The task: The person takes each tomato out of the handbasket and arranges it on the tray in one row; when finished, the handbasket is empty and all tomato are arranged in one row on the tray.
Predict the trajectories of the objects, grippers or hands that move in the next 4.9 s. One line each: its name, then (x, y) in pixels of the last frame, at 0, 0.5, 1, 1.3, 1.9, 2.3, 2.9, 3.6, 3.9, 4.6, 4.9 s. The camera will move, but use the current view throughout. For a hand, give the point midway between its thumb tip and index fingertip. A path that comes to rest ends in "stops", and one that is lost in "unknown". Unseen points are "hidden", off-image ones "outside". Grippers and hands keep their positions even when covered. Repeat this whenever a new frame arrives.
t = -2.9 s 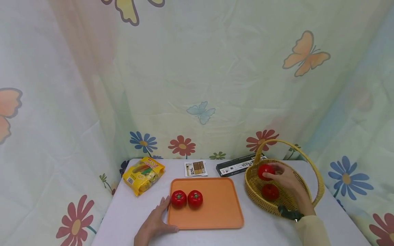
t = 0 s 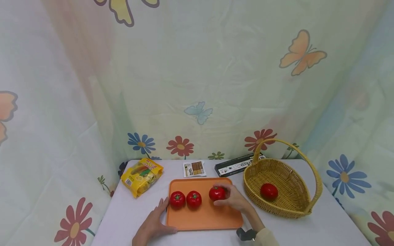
red tomato: (217, 194) (215, 198) (213, 200) stops
right hand: (222, 192) (219, 197) (215, 200) (213, 200) (212, 198) (212, 198) (213, 197) (213, 196) (213, 196) (223, 193) (238, 188)

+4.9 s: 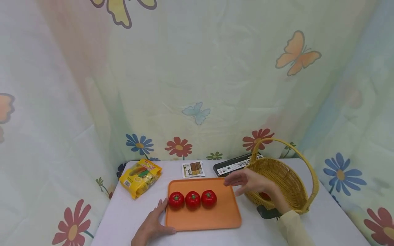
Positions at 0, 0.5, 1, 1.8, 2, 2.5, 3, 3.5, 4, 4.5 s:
red tomato: (266, 193) (266, 193) (266, 193) (266, 193) (266, 193) (266, 190) (264, 189) (259, 188) (259, 187) (257, 185)
right hand: (237, 187) (257, 180) (262, 178) (267, 184) (268, 185) (268, 185) (266, 182) (263, 180) stops

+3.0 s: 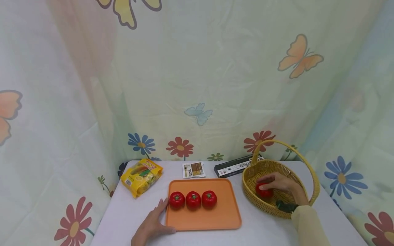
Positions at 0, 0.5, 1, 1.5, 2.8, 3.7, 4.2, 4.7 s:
red tomato: (264, 190) (260, 189) (259, 189) (257, 186) (238, 179) (230, 184) (226, 189) (226, 191)
right hand: (267, 184) (263, 182) (262, 182) (262, 184) (242, 178) (233, 182) (231, 188) (230, 187)

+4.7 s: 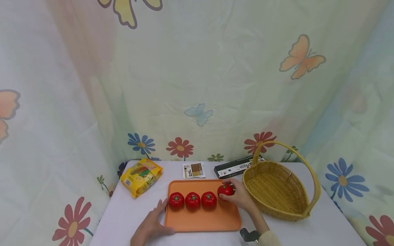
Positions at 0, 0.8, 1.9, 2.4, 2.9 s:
right hand: (230, 188) (231, 191) (230, 196) stops

